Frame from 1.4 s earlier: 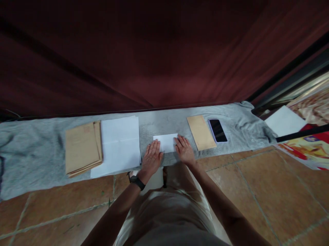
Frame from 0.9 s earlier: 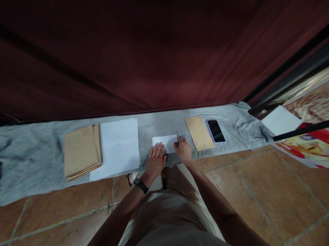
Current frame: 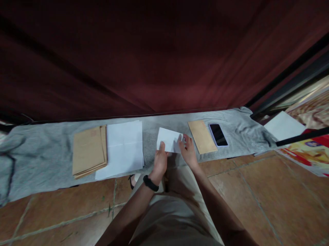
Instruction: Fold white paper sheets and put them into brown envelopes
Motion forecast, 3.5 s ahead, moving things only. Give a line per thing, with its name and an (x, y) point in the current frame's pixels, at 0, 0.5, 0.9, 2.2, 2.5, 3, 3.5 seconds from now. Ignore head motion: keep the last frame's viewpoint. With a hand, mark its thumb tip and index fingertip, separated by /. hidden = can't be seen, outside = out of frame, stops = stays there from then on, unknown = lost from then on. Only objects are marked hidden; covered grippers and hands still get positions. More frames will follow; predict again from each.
folded white paper: (170, 141) (172, 145) (170, 146) (169, 148) (168, 149) (171, 147) (171, 147)
brown envelope: (87, 150) (87, 150) (87, 150) (38, 149) (120, 142) (137, 146) (142, 151)
left hand: (163, 142)/(169, 140) (164, 147)/(163, 145) (163, 148)/(162, 150) (41, 159)/(26, 172) (122, 151)/(115, 158) (141, 155)/(135, 160) (146, 161)/(141, 165)
right hand: (180, 142)/(181, 137) (180, 147)/(180, 148) (180, 147)/(179, 148) (181, 149)/(183, 142) (176, 149)/(177, 145) (157, 156)/(156, 153) (161, 152)/(159, 151)

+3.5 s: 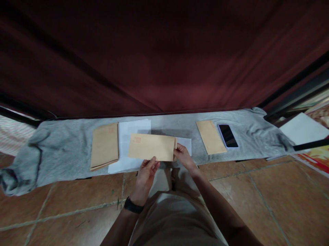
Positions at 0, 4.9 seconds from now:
brown envelope: (152, 148) (155, 161)
left hand: (155, 158)/(150, 161) (150, 167)/(159, 152)
right hand: (169, 150)/(168, 149) (166, 154)/(164, 154)

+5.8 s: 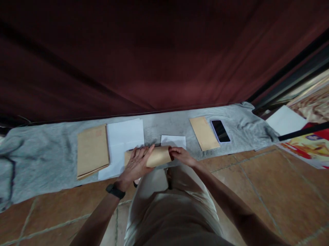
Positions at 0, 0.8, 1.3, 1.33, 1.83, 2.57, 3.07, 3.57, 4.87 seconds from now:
folded white paper: (174, 142) (173, 144) (179, 140) (179, 141) (175, 150) (174, 151) (177, 149) (187, 141) hidden
brown envelope: (149, 157) (141, 156) (142, 156) (142, 156) (141, 156) (150, 153) (154, 152) (166, 134) (165, 137)
left hand: (151, 165)/(153, 146) (144, 164)/(142, 145) (144, 164)/(142, 145) (144, 164)/(142, 145) (145, 164)/(143, 145) (151, 163)/(152, 143) (156, 161)/(158, 142) (165, 154)/(157, 141) (172, 151)/(167, 150)

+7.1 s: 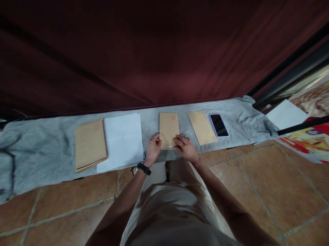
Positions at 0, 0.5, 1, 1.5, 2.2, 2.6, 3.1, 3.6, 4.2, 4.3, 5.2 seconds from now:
left hand: (162, 142)/(162, 136) (162, 145)/(164, 138) (173, 152)/(173, 142) (173, 155)/(173, 145) (168, 142)/(169, 132) (166, 140)/(163, 131) (162, 140)/(158, 133) unknown
right hand: (175, 148)/(173, 140) (176, 147)/(173, 141) (176, 144)/(172, 139) (168, 139)/(165, 133) (169, 151)/(168, 141) (170, 152)/(169, 142) (177, 150)/(175, 141) (174, 153)/(170, 145) (174, 155)/(170, 147) (175, 156)/(171, 147) (176, 156)/(174, 146)

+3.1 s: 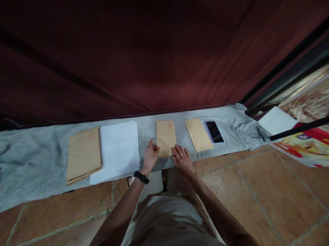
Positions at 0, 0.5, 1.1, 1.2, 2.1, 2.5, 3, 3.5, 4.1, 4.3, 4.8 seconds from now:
right hand: (174, 157)/(172, 149) (171, 160)/(167, 152) (171, 163)/(166, 154) (172, 164)/(168, 155) (172, 163)/(170, 154) (173, 163)/(170, 154) (172, 163)/(169, 153) (169, 164)/(166, 155) (173, 163)/(172, 153) stops

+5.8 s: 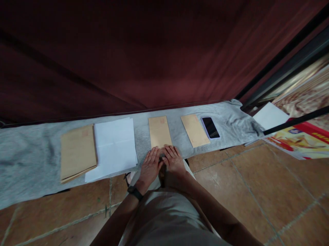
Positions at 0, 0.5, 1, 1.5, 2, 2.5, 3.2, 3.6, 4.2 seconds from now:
left hand: (161, 161)/(160, 151) (157, 157)/(159, 151) (156, 155)/(158, 151) (156, 152)/(158, 150) (156, 154)/(159, 149) (160, 157)/(162, 149) (161, 162)/(164, 150) stops
right hand: (164, 158)/(162, 150) (171, 153)/(168, 148) (172, 150)/(169, 149) (172, 148)/(170, 148) (172, 148)/(171, 148) (172, 148)/(171, 148) (161, 159)/(158, 149) (165, 158)/(163, 149) (169, 158)/(168, 148)

